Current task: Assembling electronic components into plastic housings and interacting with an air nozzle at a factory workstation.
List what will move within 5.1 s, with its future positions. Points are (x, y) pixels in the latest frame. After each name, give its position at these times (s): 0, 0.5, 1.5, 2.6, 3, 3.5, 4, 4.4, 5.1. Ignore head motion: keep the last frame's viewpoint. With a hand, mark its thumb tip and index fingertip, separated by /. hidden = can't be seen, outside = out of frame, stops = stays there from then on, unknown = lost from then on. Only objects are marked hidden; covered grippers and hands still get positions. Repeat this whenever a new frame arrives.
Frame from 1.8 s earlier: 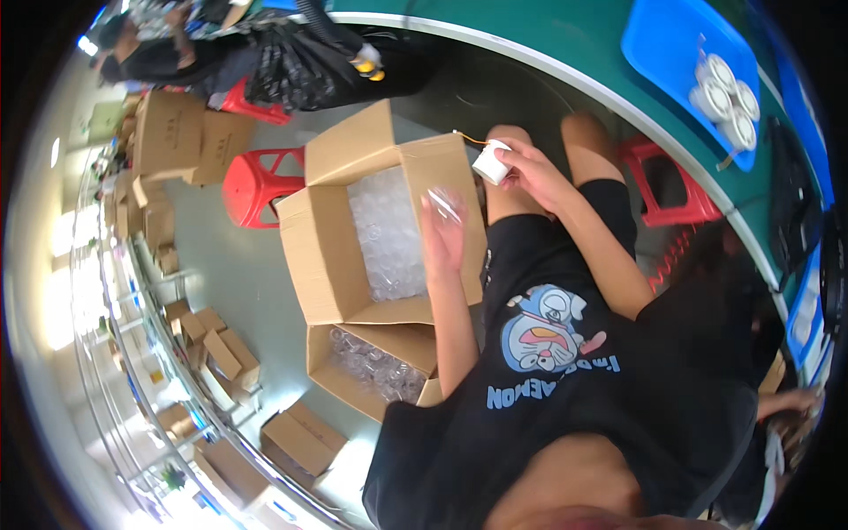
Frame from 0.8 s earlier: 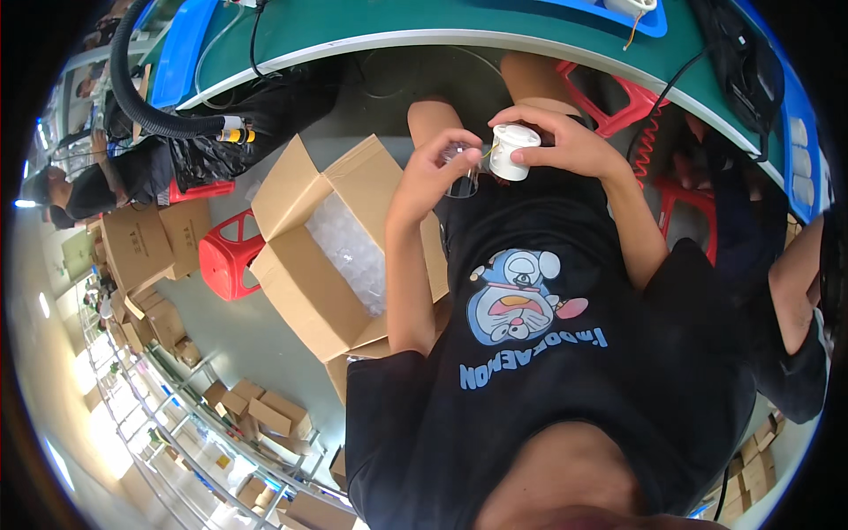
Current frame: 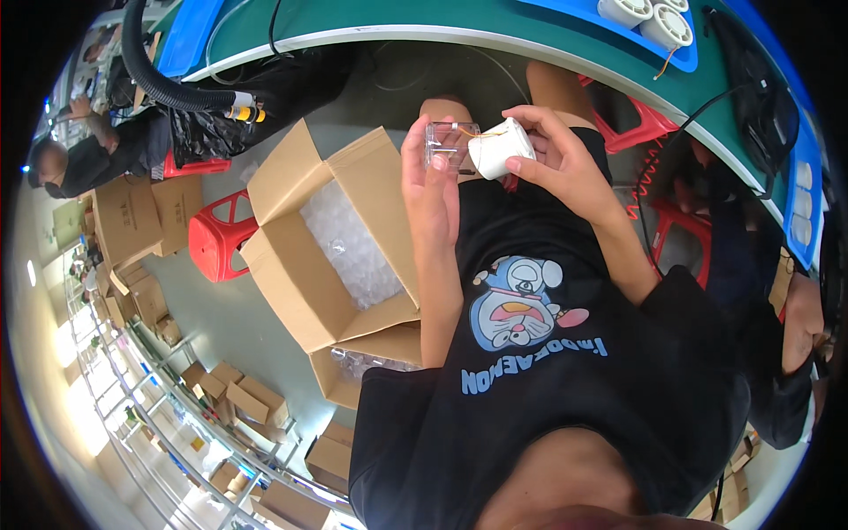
white cylindrical fan unit with wire: (501, 148) (516, 146) (494, 164) (501, 133) (546, 143) (553, 149) (602, 104) (581, 111) (608, 108)
clear plastic housing: (452, 147) (475, 147) (487, 165) (497, 136) (546, 148) (553, 152) (603, 108) (582, 116) (607, 114)
left hand: (441, 153)/(429, 118) (470, 161)/(451, 119) (495, 198)/(458, 131) (537, 172)/(455, 125) (504, 172)/(498, 98) (483, 128)/(542, 92) (599, 154)/(560, 71) (591, 167)/(539, 71) (621, 142)/(568, 55)
right hand: (514, 162)/(509, 117) (538, 171)/(535, 116) (529, 195)/(522, 125) (520, 185)/(516, 93) (541, 198)/(553, 91) (535, 199)/(560, 108) (660, 140)/(594, 53) (597, 164)/(609, 63) (664, 120)/(621, 41)

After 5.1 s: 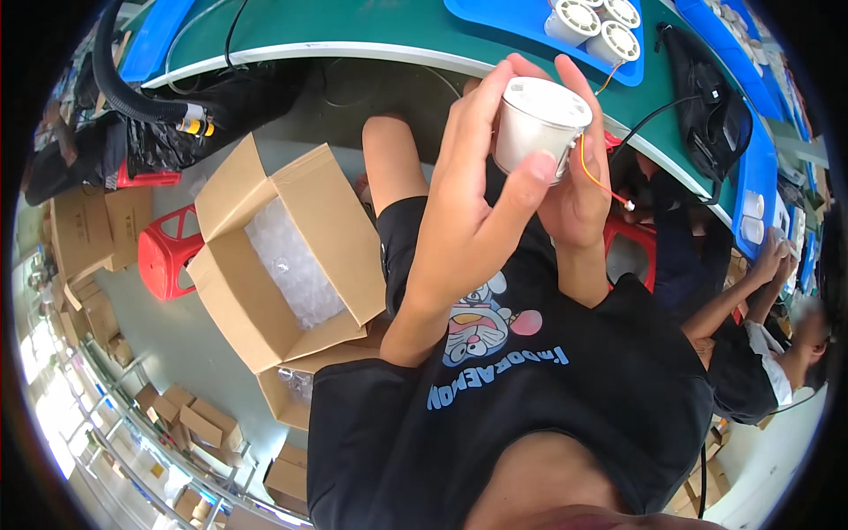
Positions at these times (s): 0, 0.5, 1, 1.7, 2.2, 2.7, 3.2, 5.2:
white cylindrical fan unit with wire: (539, 127) (514, 135) (504, 87) (542, 62) (594, 79) (569, 109) (585, 143) (592, 185)
clear plastic housing: (538, 132) (512, 140) (503, 95) (541, 70) (590, 90) (561, 116) (466, 162) (471, 175)
left hand: (550, 159)/(502, 76) (536, 171)/(484, 88) (515, 113)/(481, 59) (556, 100)/(500, 32) (603, 136)/(547, 25) (567, 161)/(572, 48) (485, 200)/(461, 97) (484, 179)/(481, 130)
right hand: (596, 135)/(559, 60) (561, 131)/(527, 74) (533, 105)/(504, 63) (586, 79)/(539, 37) (650, 132)/(609, 56) (633, 109)/(595, 47) (619, 113)/(604, 71) (604, 118)/(493, 111)

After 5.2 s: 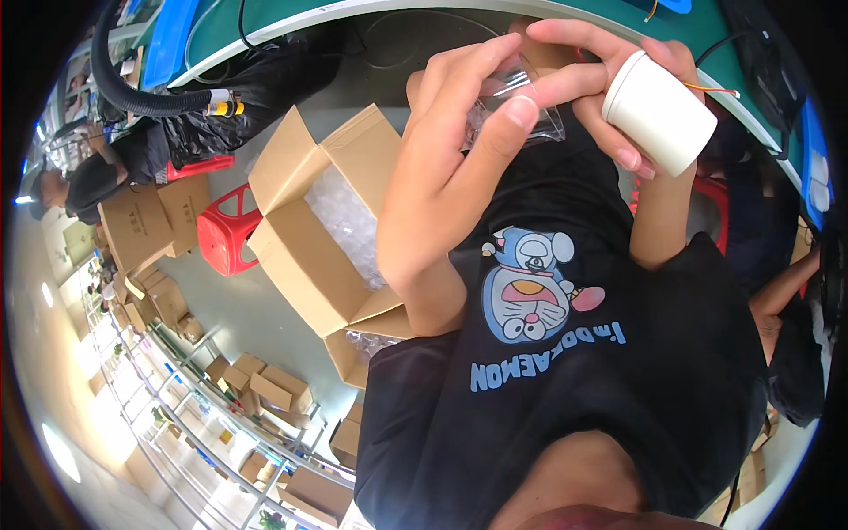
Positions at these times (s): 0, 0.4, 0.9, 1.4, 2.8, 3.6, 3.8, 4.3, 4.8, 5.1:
white cylindrical fan unit with wire: (660, 114) (633, 107) (620, 93) (590, 51) (518, 81) (495, 105) (510, 105) (532, 105) (498, 84) (459, 88)
clear plastic housing: (514, 106) (500, 98) (495, 96) (490, 88) (443, 164) hidden hidden hidden hidden hidden
clear plastic housing: hidden hidden hidden hidden hidden hidden hidden hidden (408, 261) (374, 219)
left hand: (529, 109)/(518, 55) (492, 99)/(494, 51) (496, 94)/(488, 55) (464, 92)/(457, 51) (419, 154)/(434, 144) (402, 332)/(404, 343) (389, 280)/(380, 285) (427, 245)/(430, 258) (396, 261)/(404, 253) (365, 239)/(369, 207)
right hand: (659, 32)/(529, 33) (630, 26)/(514, 39) (614, 20)/(515, 35) (595, 14)/(534, 22) (530, 57)/(514, 60) (487, 84)/(488, 90) (504, 84)/(505, 89) (518, 88)/(522, 91) (496, 67)/(493, 65) (469, 64)/(453, 68)

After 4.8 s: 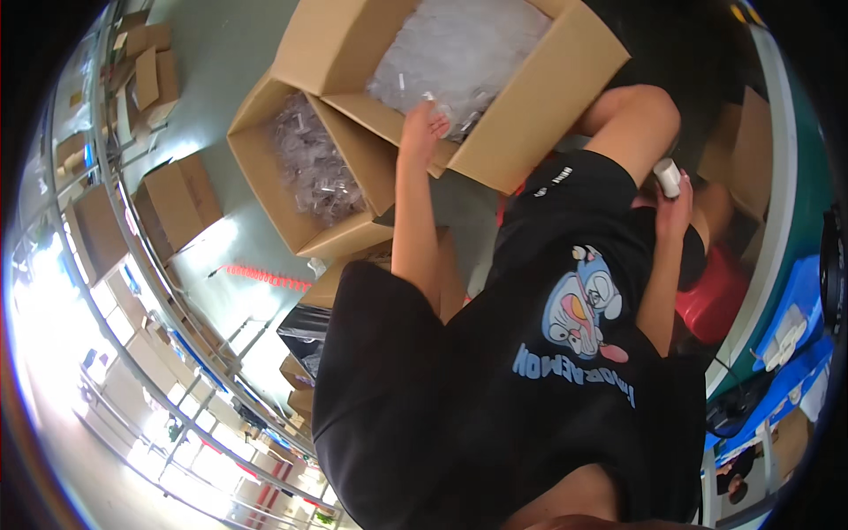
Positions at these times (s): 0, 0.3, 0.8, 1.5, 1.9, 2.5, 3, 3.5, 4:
white cylindrical fan unit with wire: (668, 178) (694, 180) (727, 265) (739, 285) (740, 285) (734, 282) (733, 283) (739, 276) (734, 269)
clear plastic housing: (436, 117) (575, 113) (759, 238) (740, 265) (736, 274) (735, 282) (735, 284) (740, 278) (734, 272)
left hand: (432, 104)/(439, 106) (557, 113)/(573, 95) (756, 268)/(771, 194) (718, 294)/(756, 222) (706, 297)/(753, 244) (699, 297)/(747, 251) (698, 296)/(743, 250) (715, 294)/(736, 239) (714, 282)/(734, 240)
right hand: (686, 181)/(682, 172) (716, 196)/(706, 172) (724, 275)/(731, 258) (730, 308)/(747, 268) (730, 312)/(752, 280) (720, 310)/(743, 282) (724, 311)/(743, 288) (718, 285)/(757, 273) (711, 270)/(755, 264)

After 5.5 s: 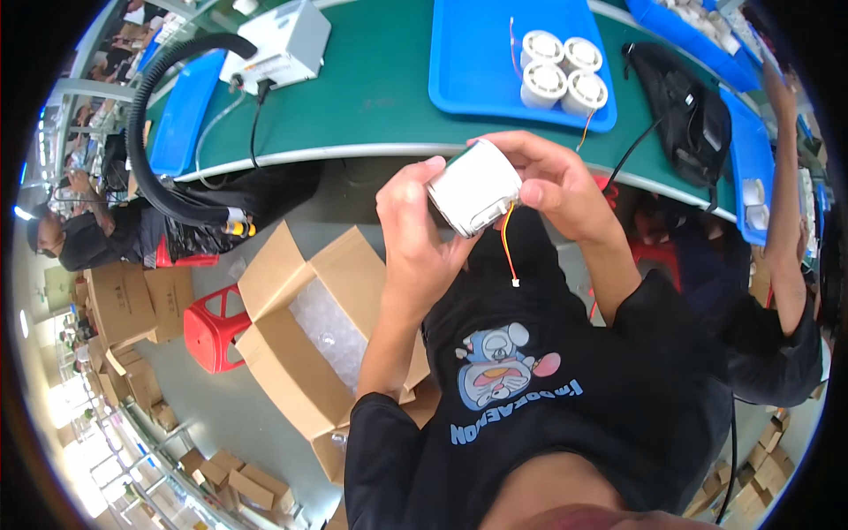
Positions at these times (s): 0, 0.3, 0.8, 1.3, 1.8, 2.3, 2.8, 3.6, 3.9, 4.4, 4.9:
white cylindrical fan unit with wire: (474, 187) (508, 58) outside outside stops
clear plastic housing: (472, 191) (505, 60) outside outside stops
white cylindrical fan unit with wire: (543, 85) (543, 85) (543, 85) (543, 85) (543, 85) (519, 78) (534, 76) (525, 74) (542, 58) (336, 225) (289, 224)
left hand: (490, 218)/(421, 168) (419, 124)/(367, 95) (367, 115)/(355, 116) (363, 119)/(356, 119) (381, 120)/(366, 110) (399, 240)/(387, 229) (402, 330)/(384, 342) (393, 321)/(393, 323) (363, 301)/(374, 305) (367, 290)/(369, 293) (346, 378)/(349, 364)
right hand: (526, 185)/(481, 142) (554, 34)/(518, 32) outside (538, 31)/(538, 10) (530, 102)/(531, 65) (511, 76)/(528, 49) (520, 76)/(538, 53) (517, 55)/(530, 40) (549, 29)/(545, 35) (341, 198)/(341, 207) (286, 206)/(287, 223)

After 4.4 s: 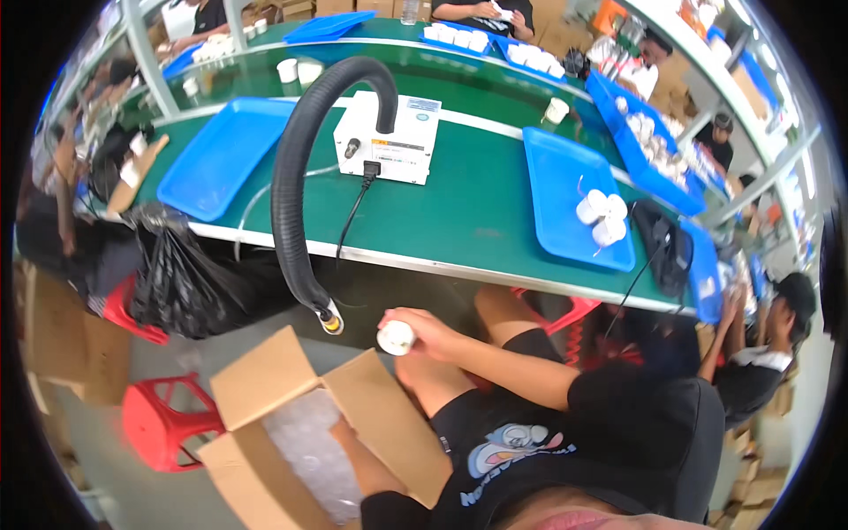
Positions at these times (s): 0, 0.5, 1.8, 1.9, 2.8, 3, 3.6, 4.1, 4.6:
white cylindrical fan unit with wire: (396, 337) (325, 324) (518, 343) (520, 354) (539, 358) (541, 358) (521, 366) (544, 361) (535, 367)
clear plastic housing: hidden (355, 493) (444, 377) (466, 386) (494, 386) (472, 376) (483, 377) (528, 365) (520, 371)
left hand: (344, 409)/(343, 413) (342, 500)/(344, 486) (430, 354)/(449, 354) (457, 361)/(468, 358) (501, 364)/(498, 362) (455, 357)/(467, 350) (468, 368)/(476, 357) (512, 360)/(517, 345) (504, 369)/(505, 352)
right hand: (396, 309)/(389, 318) (316, 302)/(314, 321) (515, 336)/(499, 322) (518, 342)/(500, 329) (530, 362)/(521, 343) (533, 367)/(526, 341) (522, 375)/(510, 349) (550, 367)/(531, 336) (541, 371)/(522, 343)

